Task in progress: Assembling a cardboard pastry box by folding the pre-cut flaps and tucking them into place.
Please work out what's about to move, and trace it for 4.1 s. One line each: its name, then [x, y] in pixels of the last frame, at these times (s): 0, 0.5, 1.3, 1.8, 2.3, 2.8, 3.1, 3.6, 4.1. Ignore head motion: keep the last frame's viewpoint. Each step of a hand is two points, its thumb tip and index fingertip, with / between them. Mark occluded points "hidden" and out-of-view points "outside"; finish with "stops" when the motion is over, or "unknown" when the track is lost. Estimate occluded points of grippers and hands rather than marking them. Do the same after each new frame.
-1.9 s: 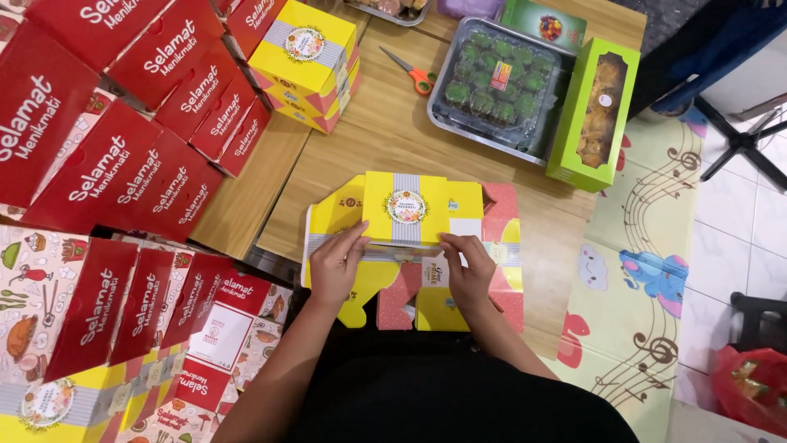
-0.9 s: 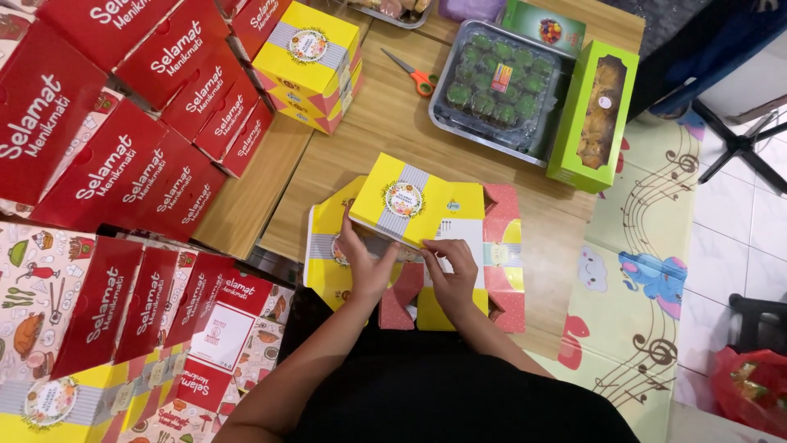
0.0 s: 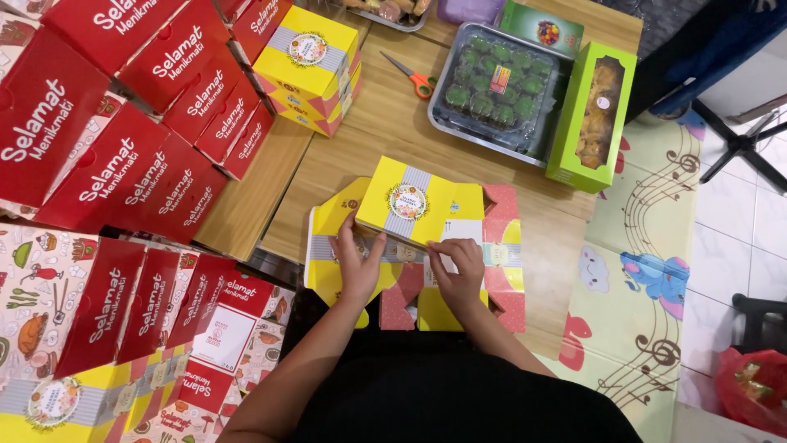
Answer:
left hand: [384, 237]/[356, 214] [373, 232]/[354, 207] [361, 228]/[353, 206] [360, 232]/[354, 205] [369, 235]/[362, 196] [362, 226]/[358, 225] [362, 219]/[357, 223] [367, 224]/[365, 225] [367, 226]/[364, 225]
right hand: [430, 248]/[428, 244] [429, 248]/[426, 246] [428, 250]/[423, 247] [437, 237]/[442, 231] [438, 231]/[445, 209] [445, 232]/[449, 224] [452, 225]/[452, 224] [451, 222]/[449, 225] [443, 225]/[442, 218]

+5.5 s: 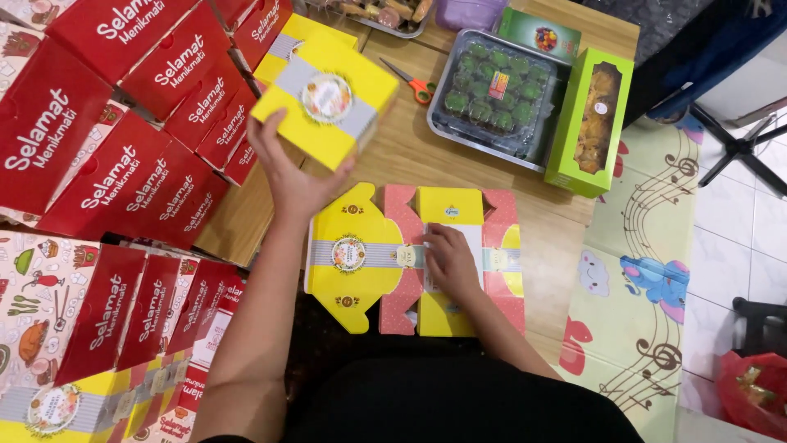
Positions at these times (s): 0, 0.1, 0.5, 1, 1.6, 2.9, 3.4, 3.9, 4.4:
assembled yellow pastry box: [326, 98] [308, 58] [299, 37] [300, 28] [307, 26] stops
yellow and pink die-cut box blank: [416, 257] [416, 257] [416, 257] [416, 257] [416, 257] [418, 251] [418, 251] [470, 253] [412, 224]
left hand: [357, 162]/[287, 112] [338, 113]/[266, 70] [328, 84]/[272, 45] [331, 70]/[264, 35] [353, 107]/[279, 81] [327, 229]/[306, 211] [333, 222]/[319, 209] [348, 236]/[358, 235] [278, 263]/[310, 257]
right hand: [427, 250]/[422, 239] [425, 253]/[419, 241] [425, 252]/[418, 241] [425, 251]/[418, 240] [440, 249]/[435, 234] [506, 247]/[526, 234] [502, 248]/[517, 233] [595, 246]/[599, 231] [526, 254]/[512, 246]

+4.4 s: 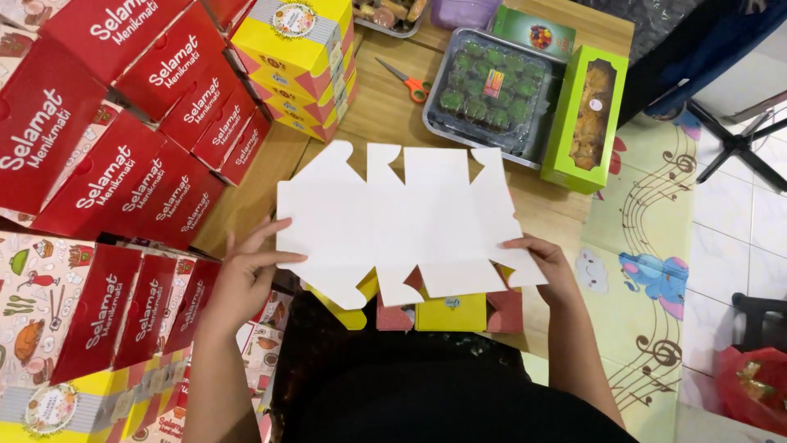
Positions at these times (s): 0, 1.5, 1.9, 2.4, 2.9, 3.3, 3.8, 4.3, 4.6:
yellow and pink die-cut box blank: [406, 224] [381, 238] stops
left hand: [272, 264]/[304, 257] [400, 268]/[421, 232] [427, 249]/[432, 224] [423, 223]/[414, 192] [399, 204]/[407, 210] [433, 234]/[425, 209] [434, 238]/[425, 209] [432, 237]/[425, 207] [443, 237]/[433, 211]
right hand: [520, 253]/[506, 245] [468, 250]/[482, 238] [474, 248]/[485, 239] [441, 212]/[457, 186] [460, 205]/[481, 182] [495, 200]/[465, 211] [472, 219]/[502, 180] [469, 220]/[487, 216] [462, 222]/[467, 217]

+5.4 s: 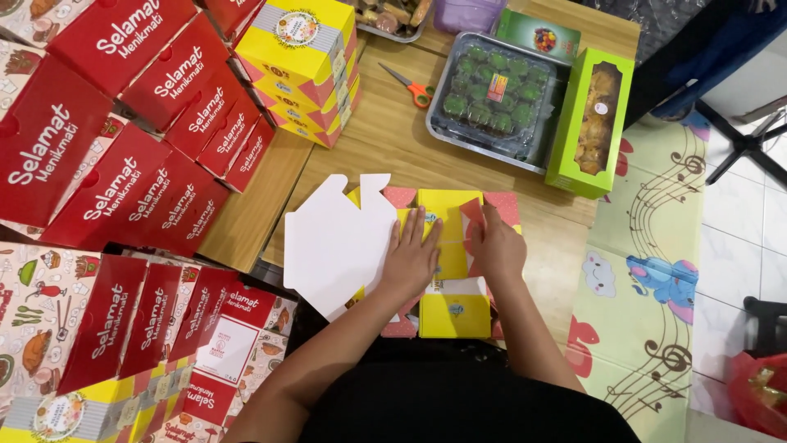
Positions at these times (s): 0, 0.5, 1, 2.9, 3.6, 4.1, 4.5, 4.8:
yellow and pink die-cut box blank: [385, 245] [384, 246] [384, 246] [378, 254] [395, 233] stops
left hand: [439, 246]/[440, 221] [440, 252]/[439, 226] [444, 250]/[440, 217] outside [372, 323]/[381, 270] [376, 312]/[391, 275] [388, 273]/[395, 266] [398, 235]/[395, 202]
right hand: [475, 226]/[484, 212] [431, 233]/[440, 213] [466, 237]/[452, 204] [427, 239]/[452, 205] [460, 219]/[476, 199] [430, 239]/[437, 209] [423, 244]/[429, 212] [423, 244]/[430, 211]

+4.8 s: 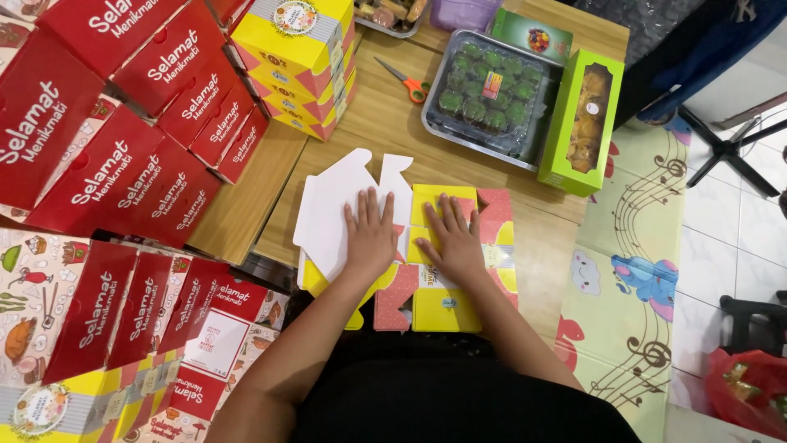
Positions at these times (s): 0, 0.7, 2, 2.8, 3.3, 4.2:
left hand: [393, 229]/[390, 196] [393, 220]/[397, 195] [331, 202]/[311, 177] [330, 232]/[325, 239] [283, 207]/[297, 197] [317, 178]/[316, 189]
right hand: [418, 238]/[425, 206] [423, 237]/[425, 208] [403, 241]/[403, 212] [406, 242]/[403, 210] [404, 242]/[402, 212] [397, 243]/[403, 209]

